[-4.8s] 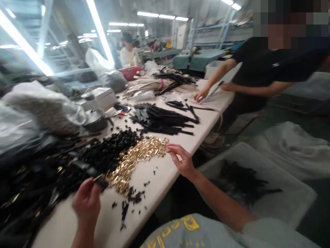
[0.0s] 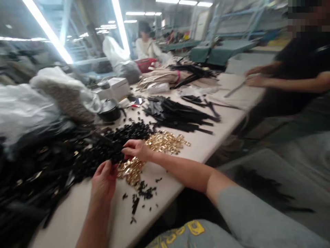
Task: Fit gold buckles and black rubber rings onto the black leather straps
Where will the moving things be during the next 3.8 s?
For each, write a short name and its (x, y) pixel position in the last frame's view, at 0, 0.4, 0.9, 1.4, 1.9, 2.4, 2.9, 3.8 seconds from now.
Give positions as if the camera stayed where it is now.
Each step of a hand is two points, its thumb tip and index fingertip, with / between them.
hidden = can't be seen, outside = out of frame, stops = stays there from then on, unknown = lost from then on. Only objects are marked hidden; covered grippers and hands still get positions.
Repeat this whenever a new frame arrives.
black leather strap with gold buckle: (113, 150) (103, 151) (101, 154) (102, 155) (102, 156) (101, 154) (98, 157) (102, 161)
black rubber ring: (112, 163) (110, 161) (111, 161) (115, 161) (117, 161) (119, 161) hidden hidden
left hand: (111, 155)/(112, 156) (108, 159)/(106, 164) (109, 161)/(107, 162) (115, 164)/(112, 161) (117, 164)/(113, 161) (120, 164)/(117, 161) (99, 161)/(103, 160) (117, 160)/(116, 159)
right hand: (123, 146)/(123, 147) (116, 158)/(121, 157) (117, 162)/(120, 161) (120, 162)/(122, 162) (120, 163)/(121, 163) (123, 164)/(118, 165) (118, 162)/(120, 164) (119, 161)/(120, 163)

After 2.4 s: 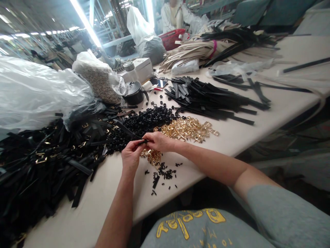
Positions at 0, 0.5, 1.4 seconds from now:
left hand: (145, 144)/(143, 141) (128, 138)/(131, 138) (142, 139)/(141, 139)

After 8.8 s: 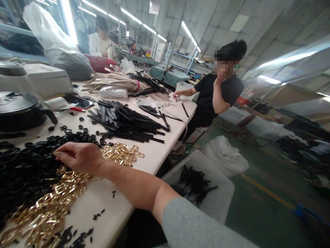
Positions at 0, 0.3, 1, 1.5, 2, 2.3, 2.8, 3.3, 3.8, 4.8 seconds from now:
black leather strap: hidden hidden hidden (104, 132) (38, 194) (42, 195) (43, 196) (50, 197) (41, 194) (41, 201)
right hand: (56, 157)/(55, 156) (96, 129)/(97, 130) (124, 133)/(123, 132) (101, 133)/(101, 134) (37, 200)/(26, 193) (39, 201)/(36, 197) (41, 200)/(46, 200) (42, 202)/(47, 203) (34, 199)/(45, 196) (43, 209)/(39, 203)

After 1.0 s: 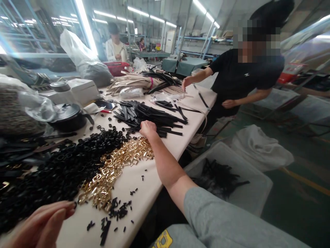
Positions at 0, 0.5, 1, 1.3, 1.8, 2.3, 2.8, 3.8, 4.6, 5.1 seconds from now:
black leather strap: hidden (126, 129) (90, 175) (92, 175) (93, 176) (97, 177) (92, 175) (92, 179) (92, 177) (98, 174)
right hand: (142, 129)/(141, 128) (124, 130)/(124, 131) (90, 179)/(82, 174) (91, 179)/(89, 177) (92, 178)/(95, 179) (93, 180)/(96, 181) (88, 177)/(93, 176) (94, 185)/(91, 181) (93, 176)/(95, 176) (85, 185)/(81, 183)

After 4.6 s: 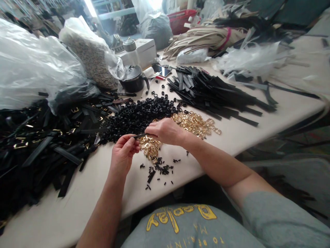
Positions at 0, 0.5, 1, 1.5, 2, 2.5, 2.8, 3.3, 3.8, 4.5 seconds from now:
black leather strap: (148, 134) (152, 134) (159, 127) (169, 115) (171, 114) (168, 117) (159, 126) (160, 126) (161, 127) (160, 129)
black rubber ring: hidden hidden hidden hidden hidden (138, 119) (139, 131) (141, 129) (143, 130) (149, 129)
left hand: (135, 137)/(134, 136) (139, 139)/(136, 138) (136, 141)/(133, 138) (151, 156)/(156, 153) (149, 130)/(151, 129) (140, 120)/(138, 122) (138, 130)/(135, 131) (140, 129)/(137, 127) (142, 130)/(139, 128) (148, 132)/(143, 131)
right hand: (148, 134)/(149, 134) (143, 138)/(140, 135) (146, 129)/(149, 131) (155, 114)/(158, 116) (157, 112)/(160, 114) (153, 116)/(156, 117) (147, 124)/(148, 124) (145, 130)/(148, 130) (146, 129)/(149, 130) (145, 131)/(146, 127)

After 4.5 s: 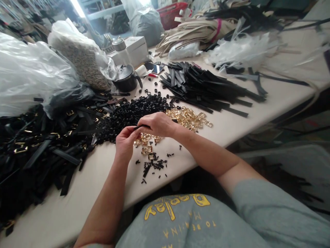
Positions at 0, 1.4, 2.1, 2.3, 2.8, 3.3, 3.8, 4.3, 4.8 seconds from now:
black leather strap: (153, 126) (152, 123) (142, 125) (143, 124) (145, 121) (143, 125) (143, 125) (143, 128) (144, 130)
gold buckle: hidden hidden (134, 130) (135, 131) (136, 127) (128, 125) (131, 125) (133, 127) (135, 130)
left hand: (140, 130)/(136, 129) (133, 135)/(131, 136) (136, 129)/(133, 131) (135, 127)/(135, 130) (135, 129)/(132, 127) (126, 126)/(122, 125) (127, 124)/(126, 125) (135, 129)/(131, 126) (134, 131)/(132, 127)
right hand: (138, 128)/(139, 125) (141, 125)/(144, 124) (139, 128)/(138, 128) (139, 127)/(136, 126) (138, 122)/(136, 122) (139, 127)/(137, 127) (138, 127)/(137, 128) (141, 131)/(137, 132) (137, 134)/(142, 136)

